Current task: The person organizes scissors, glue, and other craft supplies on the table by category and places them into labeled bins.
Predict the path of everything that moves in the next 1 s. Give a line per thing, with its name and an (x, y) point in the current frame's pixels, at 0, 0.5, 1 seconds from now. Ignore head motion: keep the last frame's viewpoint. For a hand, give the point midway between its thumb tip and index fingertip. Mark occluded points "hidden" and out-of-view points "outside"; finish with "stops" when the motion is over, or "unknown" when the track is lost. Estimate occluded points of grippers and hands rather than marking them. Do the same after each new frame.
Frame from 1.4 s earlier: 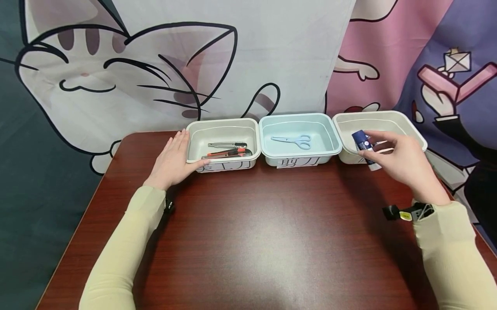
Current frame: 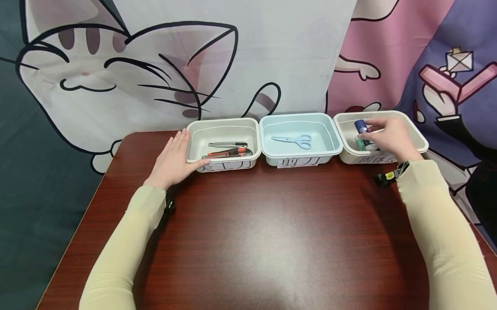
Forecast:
blue-capped glue stick: (363, 133) (351, 142) hidden

